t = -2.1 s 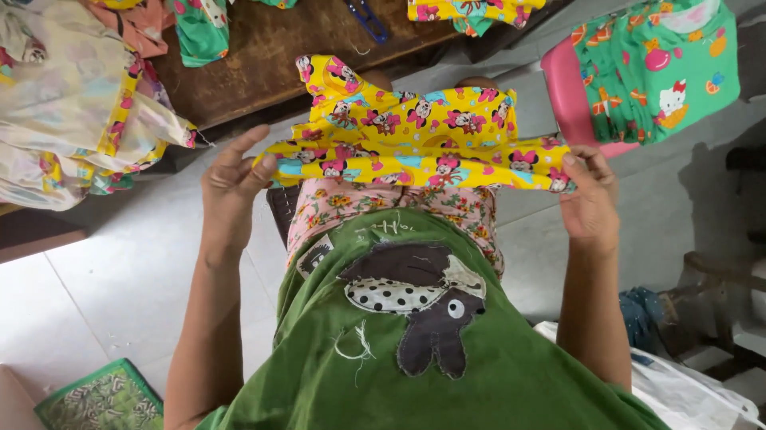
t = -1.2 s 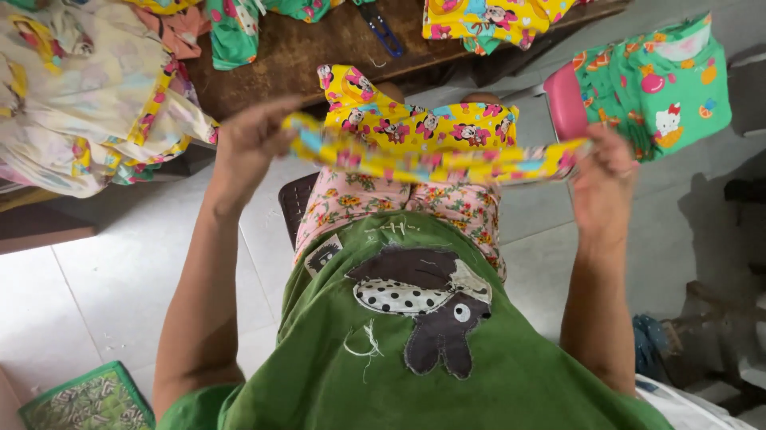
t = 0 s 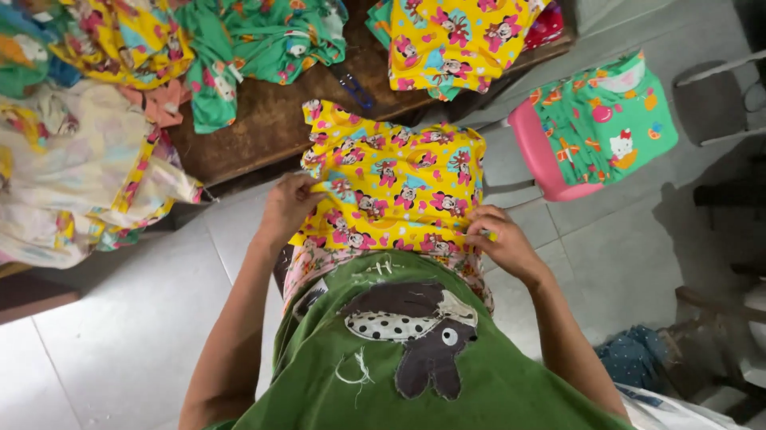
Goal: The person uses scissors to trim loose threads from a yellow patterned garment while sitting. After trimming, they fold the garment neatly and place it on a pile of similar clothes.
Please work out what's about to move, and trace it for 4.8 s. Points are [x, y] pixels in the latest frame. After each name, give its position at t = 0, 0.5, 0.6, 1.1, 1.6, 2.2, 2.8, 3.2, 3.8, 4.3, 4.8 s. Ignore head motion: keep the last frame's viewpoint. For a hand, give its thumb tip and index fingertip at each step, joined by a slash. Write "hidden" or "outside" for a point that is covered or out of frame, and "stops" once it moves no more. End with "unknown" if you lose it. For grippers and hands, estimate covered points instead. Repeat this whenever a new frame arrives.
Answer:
yellow Minnie Mouse shirt: [395, 185] [393, 190] [399, 184] [398, 185] [369, 246] [369, 246] [369, 246] [369, 246] [393, 222] [397, 193] [402, 180]
yellow Minnie Mouse shorts: [455, 42] [455, 42] [455, 42] outside [449, 72] [420, 189] [404, 183] [404, 191] [406, 151] stops
left hand: [326, 198]/[318, 185] [335, 217]/[332, 196] [368, 213]/[361, 178] [364, 207]/[357, 173] [388, 141]/[423, 137] [370, 153]/[397, 155] [347, 186]/[345, 166] [342, 189]/[351, 174] [314, 286]/[311, 270] [312, 180]/[314, 191] [300, 186]/[307, 189]
right hand: [464, 239]/[468, 235] [471, 156]/[469, 144] [465, 74]/[471, 57] outside unknown

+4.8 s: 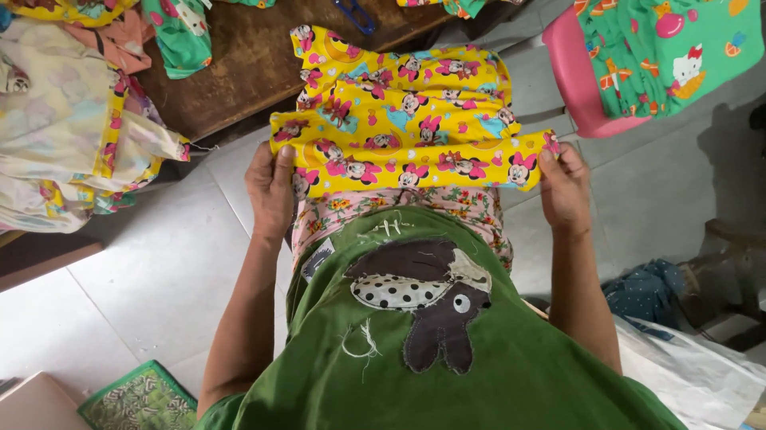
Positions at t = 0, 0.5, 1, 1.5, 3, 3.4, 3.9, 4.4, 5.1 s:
yellow Minnie Mouse shirt: [409, 137] [407, 147] [408, 148] [407, 147] [401, 136] [399, 134] [394, 144] [406, 155] [411, 159]
left hand: [289, 151]/[298, 153] [323, 172]/[324, 151] [355, 135]/[340, 105] [339, 132]/[329, 123] [281, 101]/[289, 76] [296, 38]/[296, 40] [260, 79]/[274, 63] [330, 165]/[319, 143] [320, 166]/[320, 162]
right hand: [544, 151]/[541, 154] [498, 170]/[504, 153] [463, 147]/[475, 119] [477, 135]/[482, 119] [508, 90]/[511, 82] [499, 51]/[512, 53] [537, 112]/[551, 100] [520, 137]/[520, 136] [577, 118]/[588, 109]

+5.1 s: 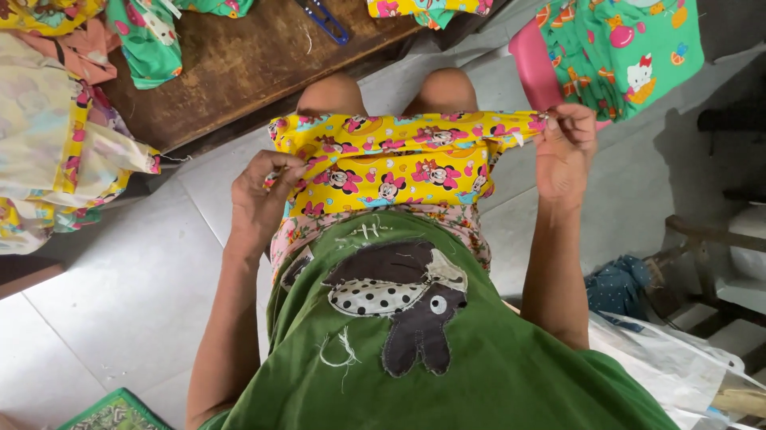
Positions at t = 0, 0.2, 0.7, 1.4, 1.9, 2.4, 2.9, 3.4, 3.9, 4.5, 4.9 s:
yellow Minnie Mouse shirt: [393, 161] [388, 161] [386, 160] [394, 160] [413, 160] [497, 165] [519, 169] [484, 164] [417, 153] [354, 172] [348, 176]
left hand: [302, 169]/[302, 165] [314, 186]/[314, 183] [319, 191]/[318, 187] [338, 190]/[331, 185] [495, 148]/[511, 133] [533, 113]/[530, 118] [568, 111]/[567, 113] [537, 137]/[553, 128] [408, 180]/[414, 167] [235, 183]/[240, 178] [262, 142]/[268, 146]
right hand: [547, 120]/[557, 111] [515, 131]/[522, 125] [512, 130]/[517, 135] [535, 140]/[540, 132] [539, 154]/[547, 142] [536, 166]/[543, 166] [540, 150]/[554, 134] [541, 140]/[541, 139] [527, 155]/[528, 156] [363, 204]/[354, 174] [285, 195]/[275, 174]

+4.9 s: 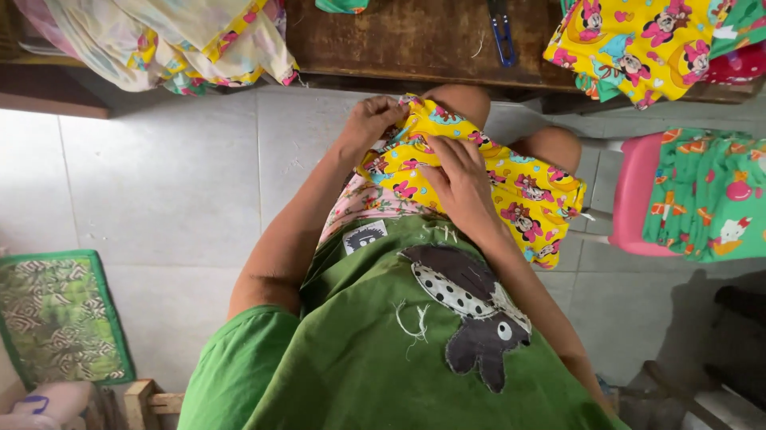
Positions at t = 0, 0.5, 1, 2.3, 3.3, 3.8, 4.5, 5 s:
yellow Minnie Mouse shirt: [473, 179] [456, 170] [481, 173] [487, 180] [481, 186] [430, 150] [472, 142] [585, 207]
left hand: [407, 109]/[405, 115] [392, 93]/[393, 96] [392, 112]/[395, 96] [538, 197]/[546, 194] [541, 201]/[526, 174] [394, 101]/[421, 109] [424, 126]/[424, 110] [557, 157]/[558, 188]
right hand: [423, 168]/[423, 144] [402, 186]/[400, 188] [408, 201]/[396, 192] [611, 208]/[607, 210] [574, 211]/[591, 195] [400, 166]/[391, 155] [490, 146]/[516, 141] [550, 264]/[556, 248]

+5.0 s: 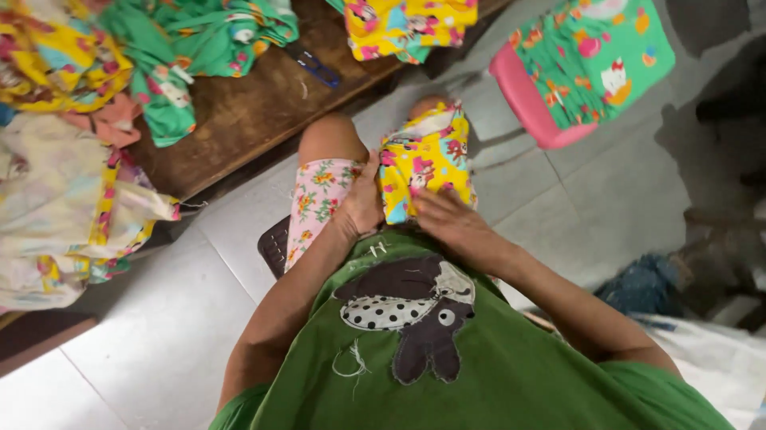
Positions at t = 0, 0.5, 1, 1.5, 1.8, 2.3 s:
yellow Minnie Mouse shirt: [425, 165] [450, 160] [464, 158] [461, 164] [471, 160] [537, 155]
left hand: [375, 144]/[410, 158] [429, 185]/[398, 179] [439, 193]/[420, 177] [447, 209]/[429, 182] [465, 196]/[439, 184] [529, 216]/[507, 210]
right hand: [427, 229]/[417, 215] [477, 211]/[487, 195] [517, 199]/[521, 203] [479, 146]/[489, 120] [545, 179]/[538, 192] [547, 158]/[526, 160]

